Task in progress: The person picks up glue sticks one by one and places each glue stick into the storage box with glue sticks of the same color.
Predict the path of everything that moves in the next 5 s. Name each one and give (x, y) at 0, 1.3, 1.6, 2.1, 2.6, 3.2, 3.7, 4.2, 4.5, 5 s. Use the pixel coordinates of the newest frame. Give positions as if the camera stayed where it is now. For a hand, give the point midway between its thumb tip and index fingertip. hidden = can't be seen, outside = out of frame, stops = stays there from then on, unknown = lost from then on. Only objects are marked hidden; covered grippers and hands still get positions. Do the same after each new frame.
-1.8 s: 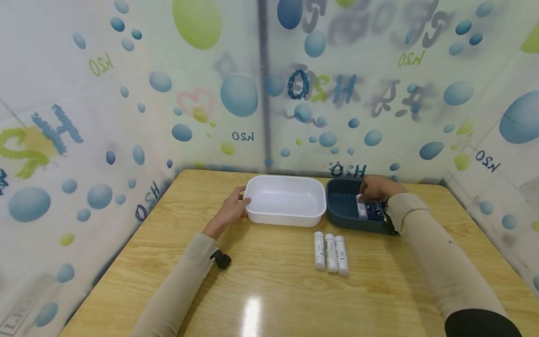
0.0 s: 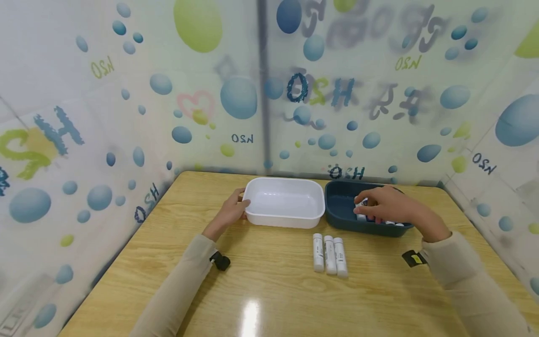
white glue stick: (340, 256) (340, 256) (340, 256) (340, 256) (340, 256) (342, 256) (346, 258) (349, 257) stops
right hand: (350, 208) (335, 239) (334, 241) (331, 242) (329, 243) (332, 246) (333, 248) (337, 249) stops

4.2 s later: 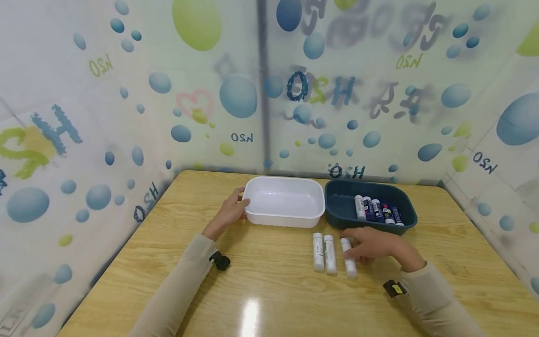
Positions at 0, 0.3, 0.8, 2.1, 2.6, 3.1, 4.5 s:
white glue stick: (349, 256) (351, 258) (352, 257) (353, 242) (350, 214) (331, 188) (307, 202)
right hand: (337, 249) (337, 250) (339, 252) (341, 237) (337, 207) (320, 182) (298, 193)

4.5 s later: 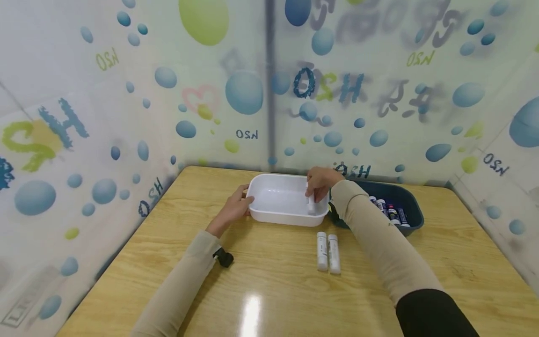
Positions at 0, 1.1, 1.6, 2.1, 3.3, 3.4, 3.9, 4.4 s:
white glue stick: (373, 200) (373, 200) (373, 200) (373, 200) (357, 207) (358, 205) (353, 190) (335, 182)
right hand: (303, 192) (306, 195) (327, 180) (354, 191) (349, 202) (348, 200) (343, 184) (325, 174)

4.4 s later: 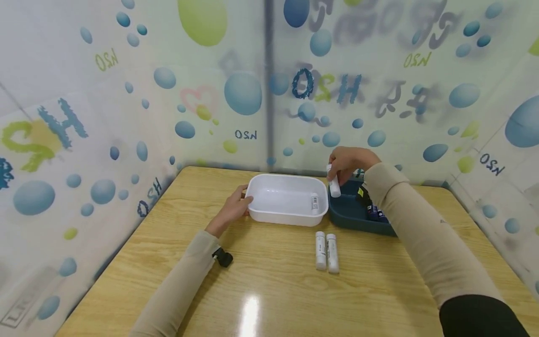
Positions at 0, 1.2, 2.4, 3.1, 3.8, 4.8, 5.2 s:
white glue stick: (334, 182) (305, 198) (308, 204) stops
right hand: (323, 174) (297, 188) (303, 200) (309, 184) (326, 215) (325, 247) (328, 247)

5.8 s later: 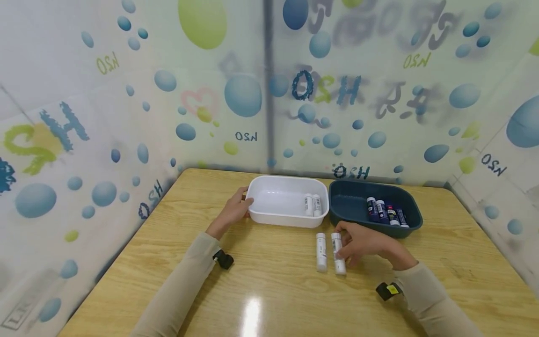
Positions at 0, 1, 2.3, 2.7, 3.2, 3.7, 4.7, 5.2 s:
white glue stick: (339, 254) (341, 248) (330, 203) (315, 188) (302, 177) (300, 189) (300, 202) (301, 205)
right hand: (331, 247) (332, 241) (321, 195) (306, 180) (295, 172) (293, 182) (293, 193) (294, 197)

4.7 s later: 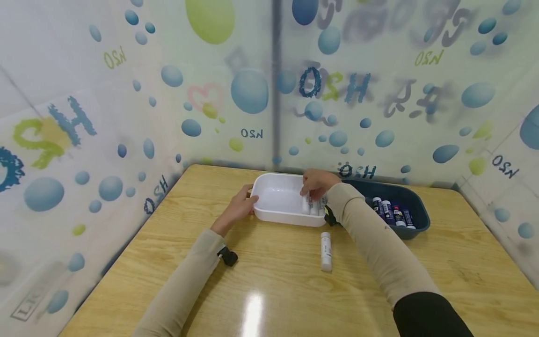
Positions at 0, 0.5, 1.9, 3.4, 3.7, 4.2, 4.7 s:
right hand: (299, 192) (300, 195) (315, 197) (320, 239) (318, 242) (320, 245) (322, 245)

